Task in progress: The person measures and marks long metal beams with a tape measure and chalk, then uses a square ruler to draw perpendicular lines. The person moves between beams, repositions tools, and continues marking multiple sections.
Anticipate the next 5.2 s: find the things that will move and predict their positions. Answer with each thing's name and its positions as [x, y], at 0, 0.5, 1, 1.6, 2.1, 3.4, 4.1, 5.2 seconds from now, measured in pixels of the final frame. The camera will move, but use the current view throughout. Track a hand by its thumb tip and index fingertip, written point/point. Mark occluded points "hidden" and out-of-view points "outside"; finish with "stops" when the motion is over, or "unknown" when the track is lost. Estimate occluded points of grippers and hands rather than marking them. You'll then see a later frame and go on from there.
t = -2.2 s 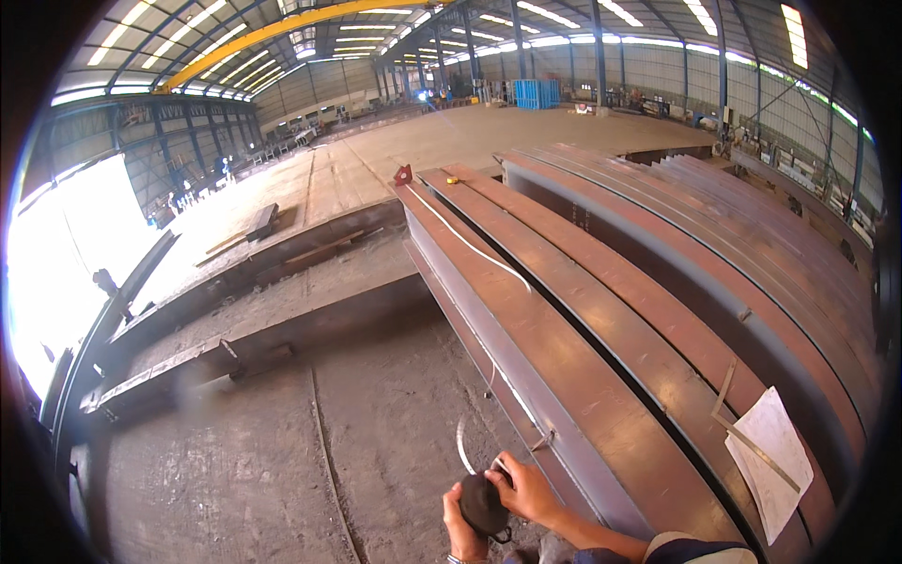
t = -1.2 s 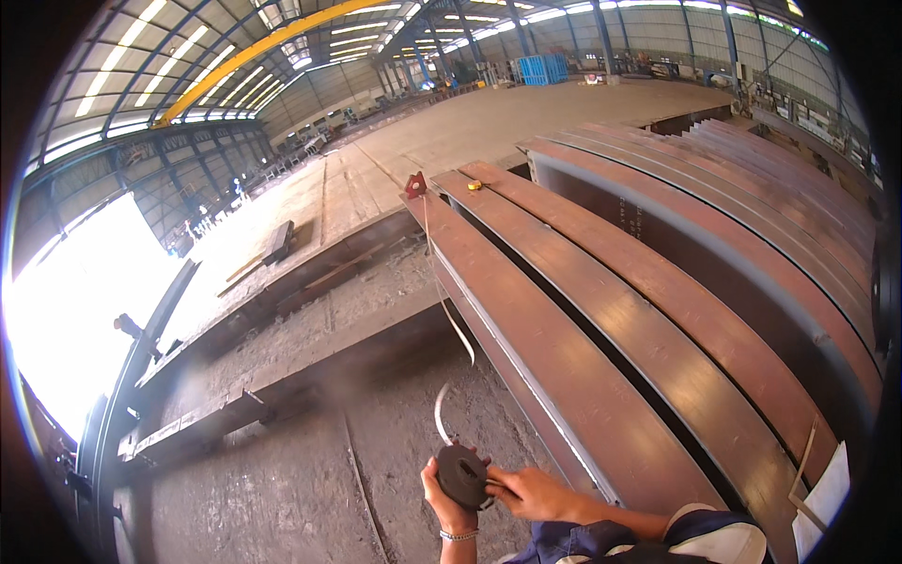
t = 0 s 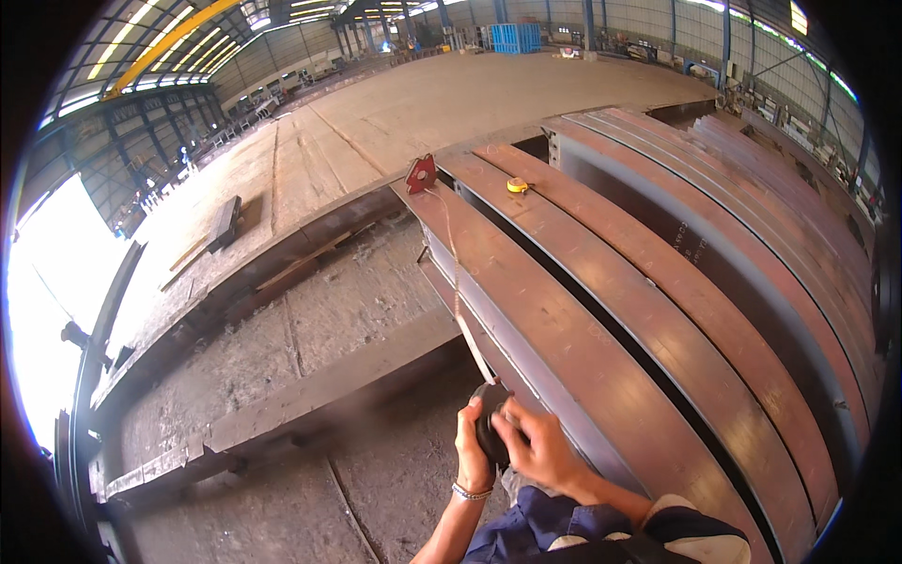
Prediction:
black reel tape measure: [492, 422] [463, 305] [444, 259] [419, 226] [421, 262] [369, 251] [378, 243] [414, 257]
red magnetic welding holder: [421, 175] [421, 175] [421, 175] [421, 175] [417, 177] [446, 181] [438, 174] [438, 174]
white chalk stick: [510, 419] [477, 301] [456, 257] [419, 244] hidden [444, 166] hidden [424, 271]
left hand: [467, 400]/[495, 382] [437, 289]/[464, 287] [427, 244]/[452, 248] [409, 215]/[429, 224] [415, 243]/[433, 253] [358, 237]/[380, 243] [363, 228]/[386, 232] [400, 238]/[424, 246]
right hand: [497, 421]/[509, 423] [464, 299]/[473, 306] [445, 254]/[453, 262] [406, 241]/[411, 252] [420, 176]/[420, 166] [441, 173]/[451, 170] [384, 213]/[389, 211] [412, 262]/[415, 247]

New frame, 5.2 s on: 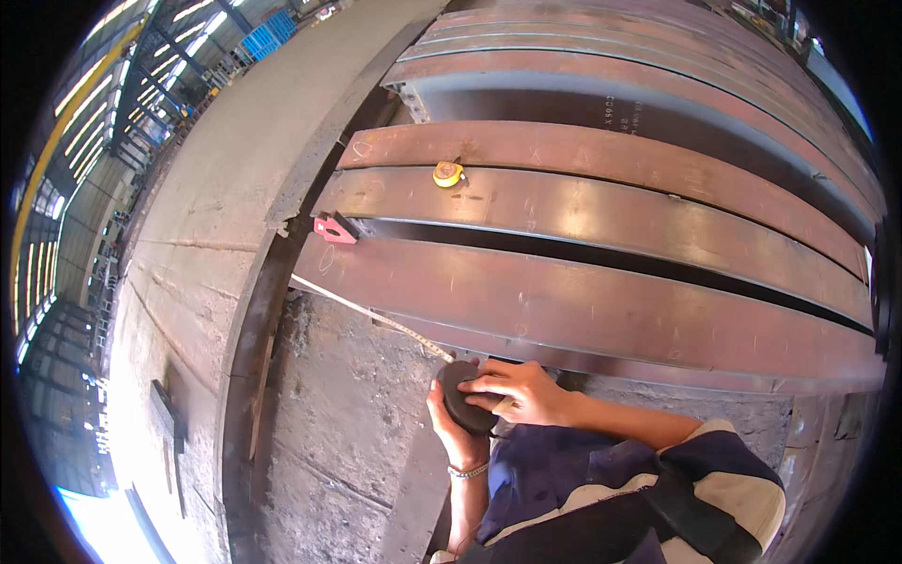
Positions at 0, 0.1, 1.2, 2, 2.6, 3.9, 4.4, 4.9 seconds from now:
black reel tape measure: [467, 396] [471, 396] [430, 331] [422, 330] [422, 341] [503, 341] [513, 350] [503, 346]
white chalk stick: [502, 406] [506, 405] [505, 384] [482, 343] [464, 311] [530, 357] [536, 306] [481, 361]
left hand: [421, 389]/[451, 364] [430, 381]/[463, 357] [402, 299]/[454, 284] [413, 292]/[462, 282] [406, 299]/[449, 290] [491, 290]/[533, 283] [468, 270]/[519, 266] [471, 279]/[517, 286]
right hand: [469, 404]/[457, 387] [482, 402]/[471, 388] [475, 375]/[473, 354] [467, 352]/[474, 346] [459, 308]/[466, 296] [527, 349]/[536, 329] [527, 303]/[544, 293] [474, 346]/[487, 332]

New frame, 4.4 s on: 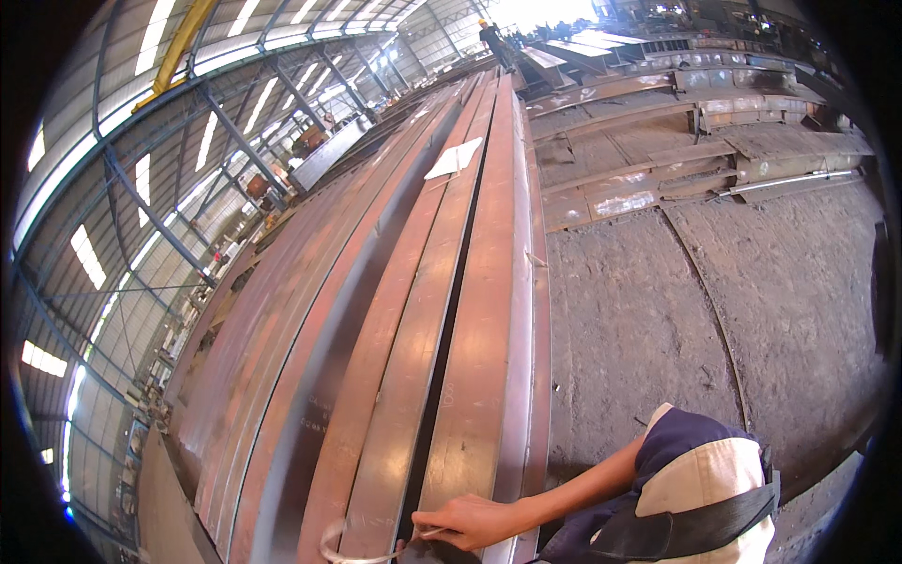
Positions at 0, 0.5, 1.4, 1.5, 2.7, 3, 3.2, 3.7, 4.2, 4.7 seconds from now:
black reel tape measure: [434, 554] [424, 561] [428, 549] [424, 549] [309, 550] [315, 547] [306, 551] stops
yellow tape measure: outside outside outside outside outside outside outside [310, 538] [307, 519] [313, 518]
white chalk stick: [431, 532] outside [456, 513] [458, 505] [551, 387] [545, 405] [544, 410] [535, 411] [546, 404] [516, 408]
left hand: outside/[399, 541] outside/[418, 543] [403, 562]/[416, 538] [398, 559]/[413, 536] [304, 558]/[310, 558] [317, 556]/[317, 563] [334, 560]/outside [330, 535]/[309, 543] [311, 521]/[291, 530] outside
right hand: [427, 538]/[421, 525] outside [433, 522]/[440, 517] [440, 512]/[446, 507] [539, 397]/[551, 404] [533, 415]/[546, 422] [532, 420]/[544, 426] [524, 421]/[537, 428] [534, 415]/[545, 422] [506, 421]/[519, 425]

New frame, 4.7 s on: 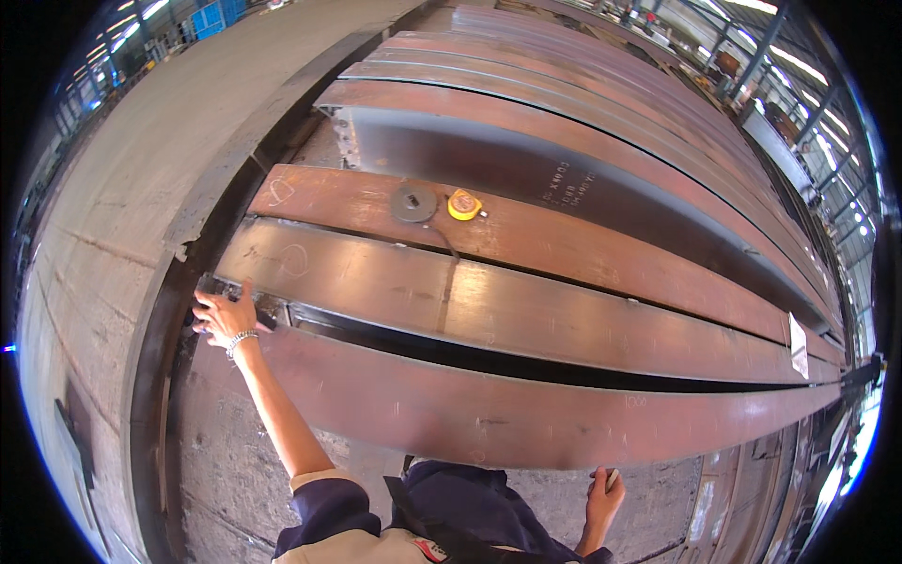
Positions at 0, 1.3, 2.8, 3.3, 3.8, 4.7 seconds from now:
red magnetic welding holder: [233, 303] [262, 320] hidden hidden hidden hidden
white chalk stick: [613, 479] [608, 460] [601, 521] hidden hidden hidden
left hand: [245, 282]/[196, 293] [260, 333]/[245, 329] [397, 178]/[375, 170] [605, 286]/[600, 272] [708, 348]/[706, 339] [779, 374]/[778, 369]
right hand: [602, 468]/[593, 479] [596, 449]/[590, 461] [605, 517]/[601, 515] outside outside [646, 529]/[642, 533]

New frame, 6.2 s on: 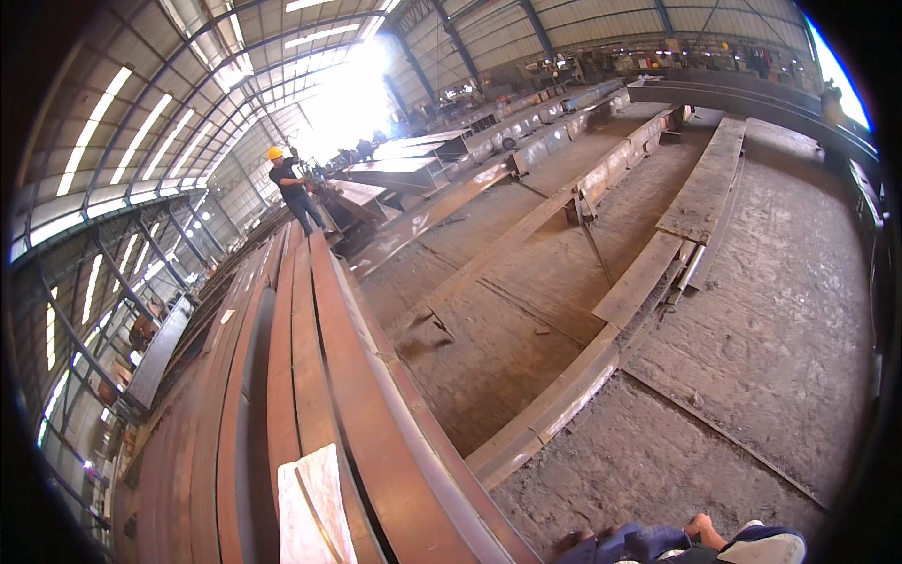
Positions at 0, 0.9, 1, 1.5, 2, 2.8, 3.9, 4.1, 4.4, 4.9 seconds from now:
metal L-shaped square ruler: [318, 519] [318, 519] [318, 519] [328, 466] [602, 414] [814, 449] hidden hidden hidden hidden
left hand: [342, 563]/outside [332, 551]/[335, 554] [327, 547]/[332, 549] [362, 506]/[360, 507] [617, 414]/[622, 417] [817, 439]/[818, 441] unknown
right hand: [682, 532]/[687, 530] [682, 533]/[686, 530] [688, 533]/[692, 531] [698, 532]/[705, 528] [714, 562]/outside unknown

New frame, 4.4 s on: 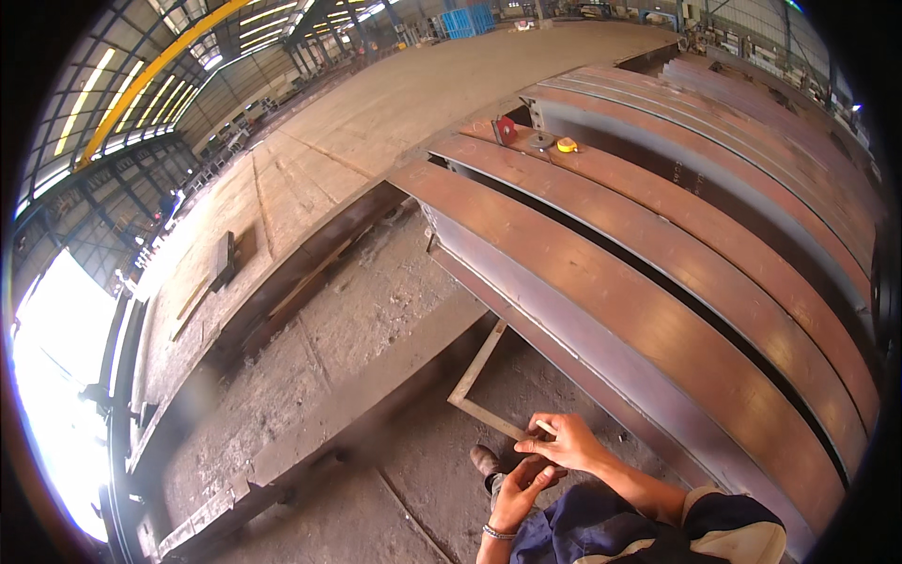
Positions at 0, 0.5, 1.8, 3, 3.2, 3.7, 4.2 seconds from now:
metal L-shaped square ruler: [472, 407] [407, 312] [444, 238] [458, 247] [450, 242] [444, 232] [443, 238]
white chalk stick: [545, 427] [454, 326] [545, 224] [526, 227] [538, 233] [555, 263] [532, 261]
left hand: [547, 468]/[550, 457] [479, 368]/[482, 366] [481, 256]/[486, 264] [489, 259]/[491, 269] [482, 254]/[486, 264] stops
right hand: [514, 448]/[531, 436] [429, 337]/[448, 332] [532, 223]/[535, 231] [514, 227]/[520, 236] [525, 231]/[532, 241] [543, 257]/[546, 270] [515, 262]/[526, 268]

